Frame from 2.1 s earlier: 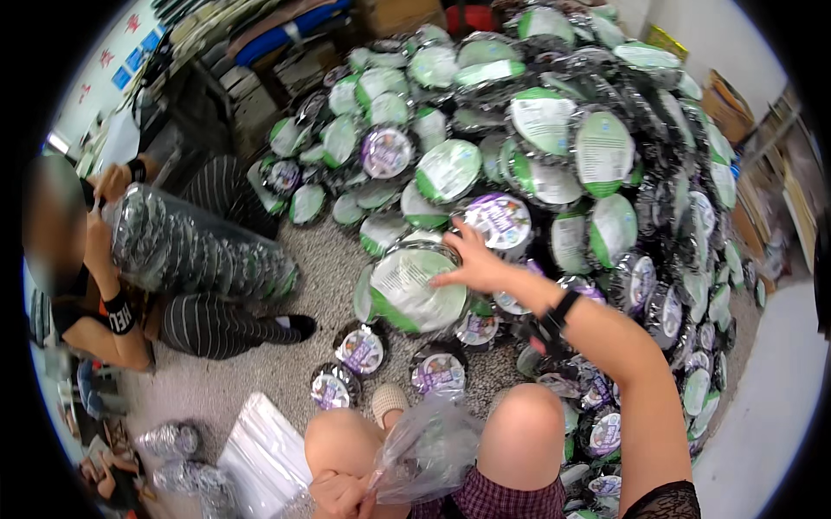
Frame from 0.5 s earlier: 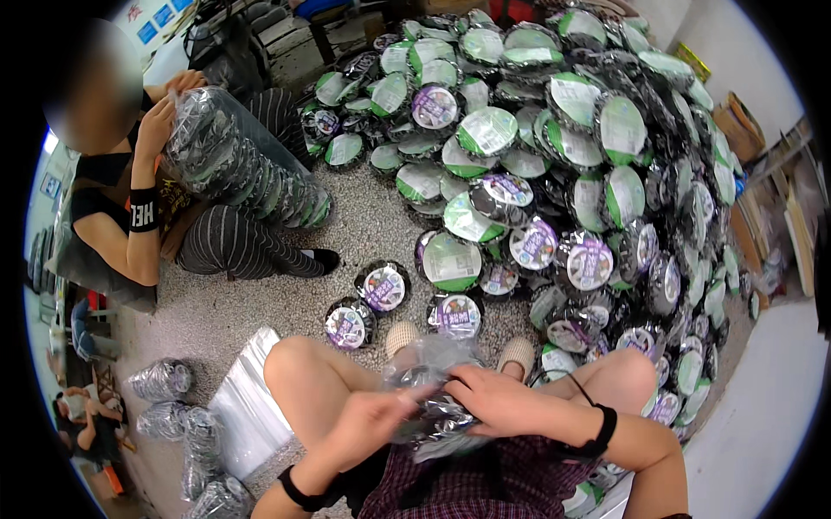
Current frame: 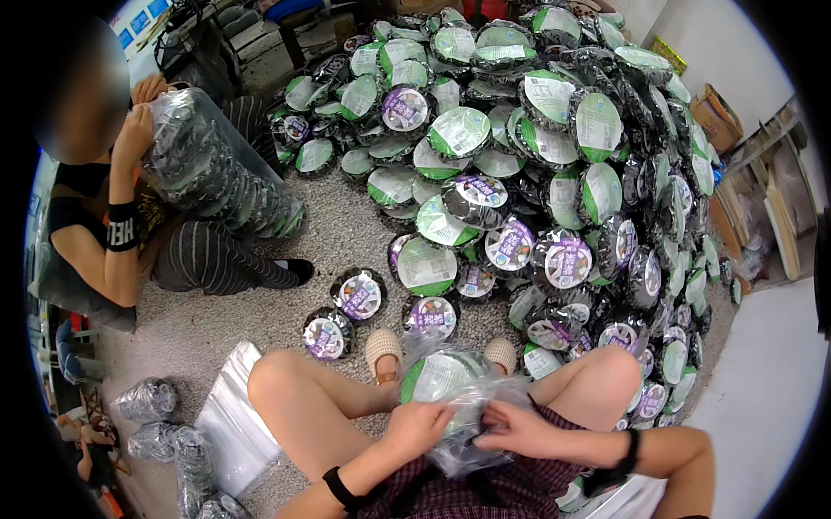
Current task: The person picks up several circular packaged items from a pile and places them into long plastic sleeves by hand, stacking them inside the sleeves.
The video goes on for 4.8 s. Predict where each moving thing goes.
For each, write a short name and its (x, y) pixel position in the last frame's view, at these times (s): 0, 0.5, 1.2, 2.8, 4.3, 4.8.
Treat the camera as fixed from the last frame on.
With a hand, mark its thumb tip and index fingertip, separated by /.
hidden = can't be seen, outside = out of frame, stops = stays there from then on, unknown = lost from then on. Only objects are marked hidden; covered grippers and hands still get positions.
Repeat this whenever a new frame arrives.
long clear plastic sleeve: (461, 409) (471, 381) (473, 373) (489, 468) (440, 456) (442, 460)
round seaweed pack: (444, 392) (454, 365) (463, 357) hidden hidden hidden
round seaweed pack: (475, 201) (459, 173) (404, 284) (484, 461) (425, 403) (425, 407)
round seaweed pack: hidden hidden hidden (611, 467) (516, 436) (496, 486)
left hand: (454, 409)/(446, 412) (461, 418)/(468, 410) (477, 417)/(479, 418) (414, 487)/(428, 448) (437, 432)/(419, 440) (436, 439)/(437, 431)
right hand: (486, 423)/(480, 413) (477, 175)/(486, 163) (421, 289)/(424, 255) (501, 499)/(505, 471) (552, 435)/(560, 436) (524, 475)/(535, 459)

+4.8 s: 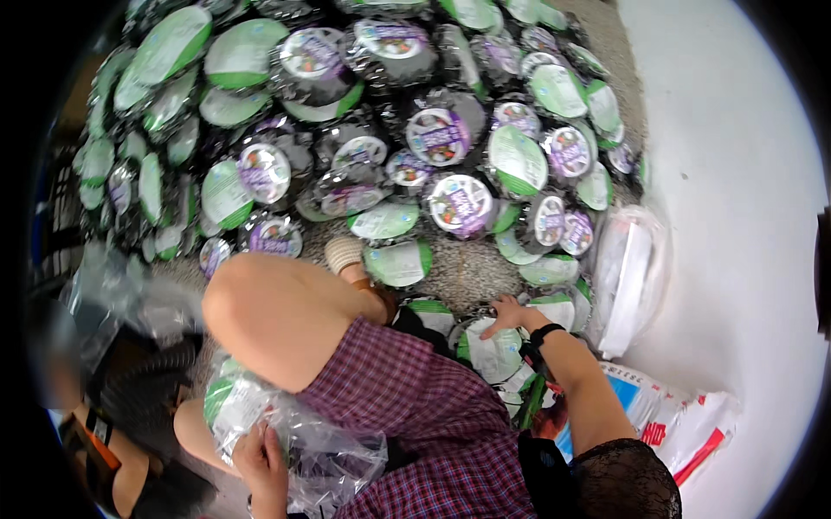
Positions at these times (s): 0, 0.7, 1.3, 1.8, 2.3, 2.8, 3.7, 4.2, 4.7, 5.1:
long clear plastic sleeve: (296, 441) outside (279, 509) hidden (289, 484) (278, 449) (267, 479) outside outside hidden
round seaweed pack: (492, 349) (323, 406) (324, 422) outside (274, 479) (263, 483) (283, 467) hidden hidden hidden
round seaweed pack: (460, 205) (460, 205) (460, 205) (453, 200) (446, 195) (420, 235) (428, 189) (343, 495) (308, 446) outside
left hand: (266, 432)/(268, 422) (166, 507)/(167, 485) outside unknown
right hand: (485, 336)/(494, 304) outside/(271, 447) (304, 469)/(301, 433) unknown

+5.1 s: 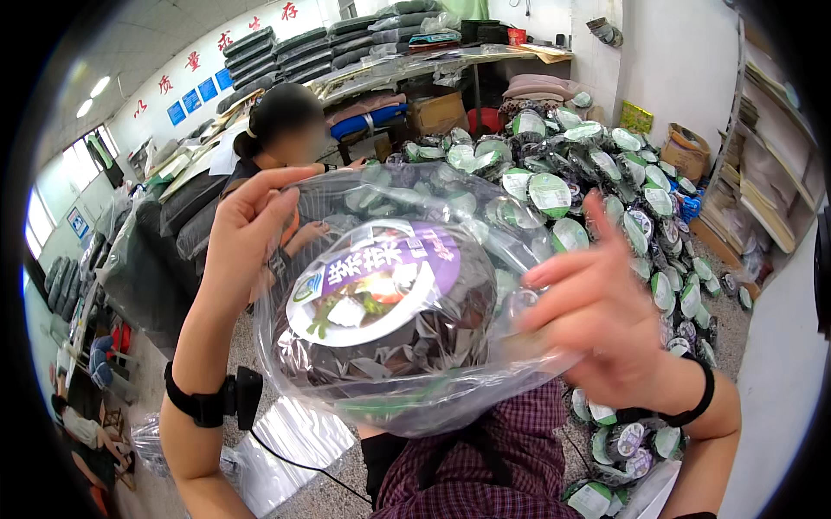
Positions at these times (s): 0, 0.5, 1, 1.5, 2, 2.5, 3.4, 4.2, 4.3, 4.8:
long clear plastic sleeve: (403, 298) (434, 314) (454, 316) (410, 329) (335, 369) (335, 357) (324, 371) (322, 361) (326, 353) (363, 329)
round seaweed pack: (383, 305) (412, 319) (445, 325) (404, 332) (258, 363) (277, 350) (262, 351) (257, 327) (266, 314) (356, 307)
left hand: (292, 198)/(311, 176) (363, 281)/(386, 265) (432, 345)/(448, 320) (265, 243)/(268, 220) (184, 286)/(182, 270) (201, 320)/(199, 303) (175, 320)/(179, 303) (205, 336)/(186, 308) (201, 327)/(189, 302) (227, 283)/(236, 262)
right hand: (556, 338)/(566, 337) (514, 344)/(533, 333) (519, 359)/(533, 293) (496, 390)/(506, 374) (438, 404)/(460, 369) (421, 373)/(428, 341) (435, 407)/(429, 359) (429, 391)/(433, 358) (430, 380)/(436, 356) (487, 341)/(494, 279)

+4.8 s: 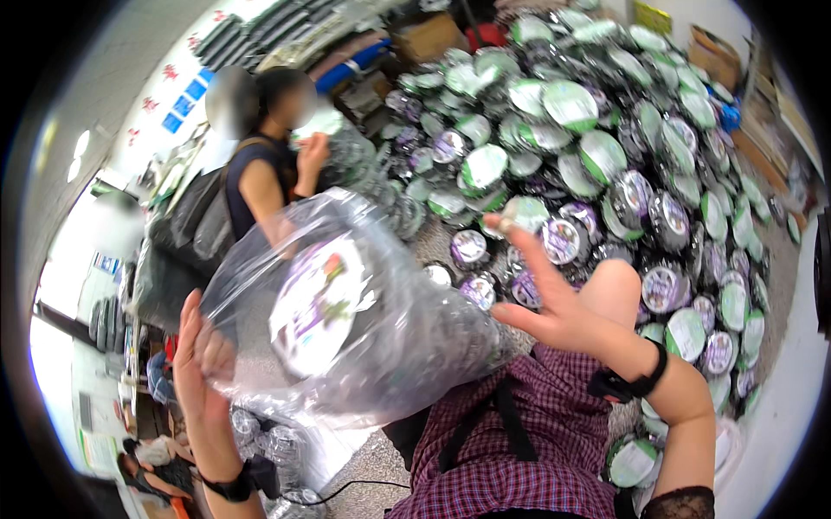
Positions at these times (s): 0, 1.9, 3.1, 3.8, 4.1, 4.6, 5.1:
long clear plastic sleeve: (351, 318) (430, 364) (447, 370) (386, 363) (391, 381) (420, 352) (418, 362)
round seaweed pack: (325, 305) (430, 364) (454, 368) (382, 345) (393, 369) (421, 341) (419, 351)
left hand: (191, 317)/(196, 289) (417, 358)/(431, 352) (442, 347)/(472, 304) (437, 372)/(433, 363) (391, 362)/(379, 335) (398, 384)/(420, 390) (406, 332)/(409, 321)
right hand: (492, 325)/(494, 238) (459, 300)/(460, 312) (457, 293)/(444, 283) (404, 359)/(396, 315) (443, 335)/(413, 297) (470, 319)/(482, 306) (424, 341)/(433, 329)

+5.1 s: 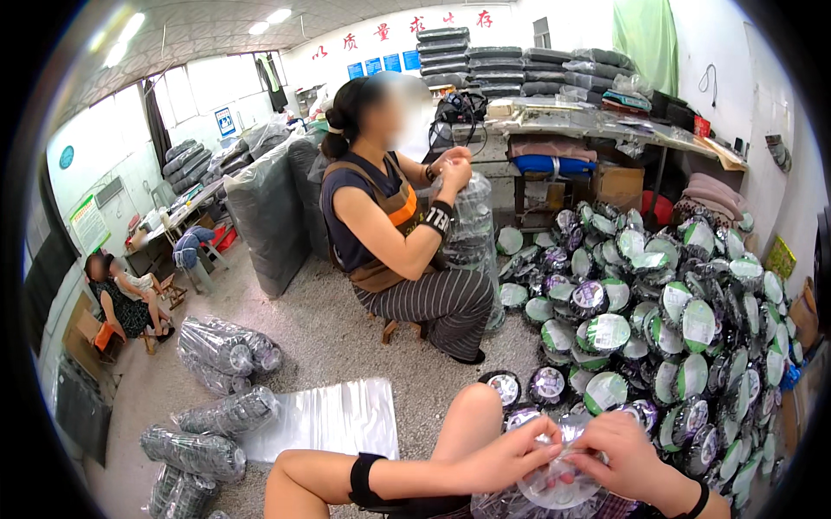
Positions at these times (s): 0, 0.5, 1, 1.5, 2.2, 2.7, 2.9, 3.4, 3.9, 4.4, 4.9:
long clear plastic sleeve: (552, 474) (535, 480) (529, 468) (620, 498) (572, 402) (466, 437) (465, 457) (472, 454) (455, 437) (285, 499) (166, 506)
left hand: (559, 450)/(557, 441) (573, 448)/(583, 430) (505, 479)/(509, 476) (495, 444)/(477, 439) (541, 398)/(504, 371) (373, 456)/(354, 446) (360, 450)/(352, 432) (334, 470)/(338, 449) (361, 451)/(388, 441) outside outside
right hand: (572, 463)/(584, 459) (562, 461)/(579, 433) (565, 452)/(576, 439) unknown

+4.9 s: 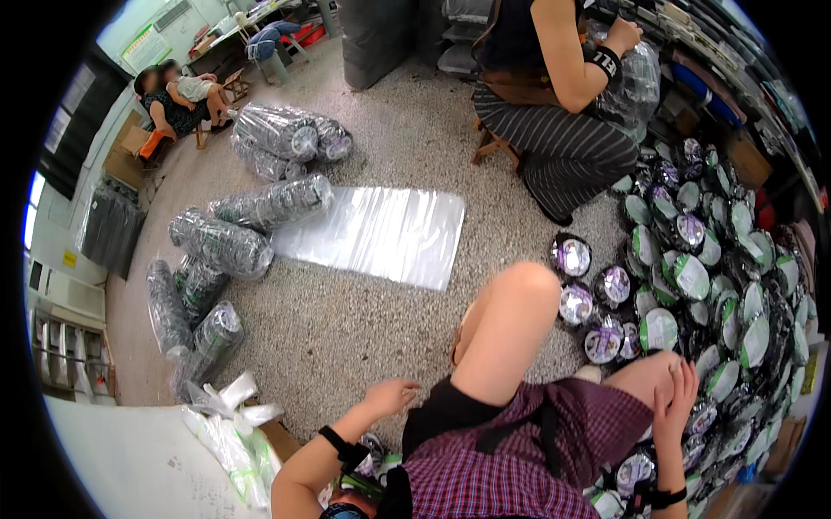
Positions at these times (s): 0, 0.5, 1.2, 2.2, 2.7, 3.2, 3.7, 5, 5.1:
long clear plastic sleeve: (374, 234) (374, 234) (374, 234) (391, 224) (431, 215) (733, 482) (655, 437) (621, 356) (665, 378)
round seaweed pack: hidden hidden hidden hidden hidden (735, 387) (735, 387) (739, 397) (743, 407)
left hand: (415, 396)/(413, 388) (350, 468)/(331, 460) (418, 458)/(418, 443) (400, 268)/(403, 272) (528, 218)/(531, 216) (607, 400)/(616, 387) (537, 345)/(539, 344) (553, 324)/(550, 321) (587, 339)/(589, 349)
right hand: (662, 391)/(674, 369) (641, 393)/(645, 384) (643, 419)/(647, 409) (635, 418)/(644, 416) (638, 436)/(651, 428) (656, 423)/(657, 428) (594, 458)/(586, 453) (722, 414)/(722, 413) (717, 428)/(727, 423)

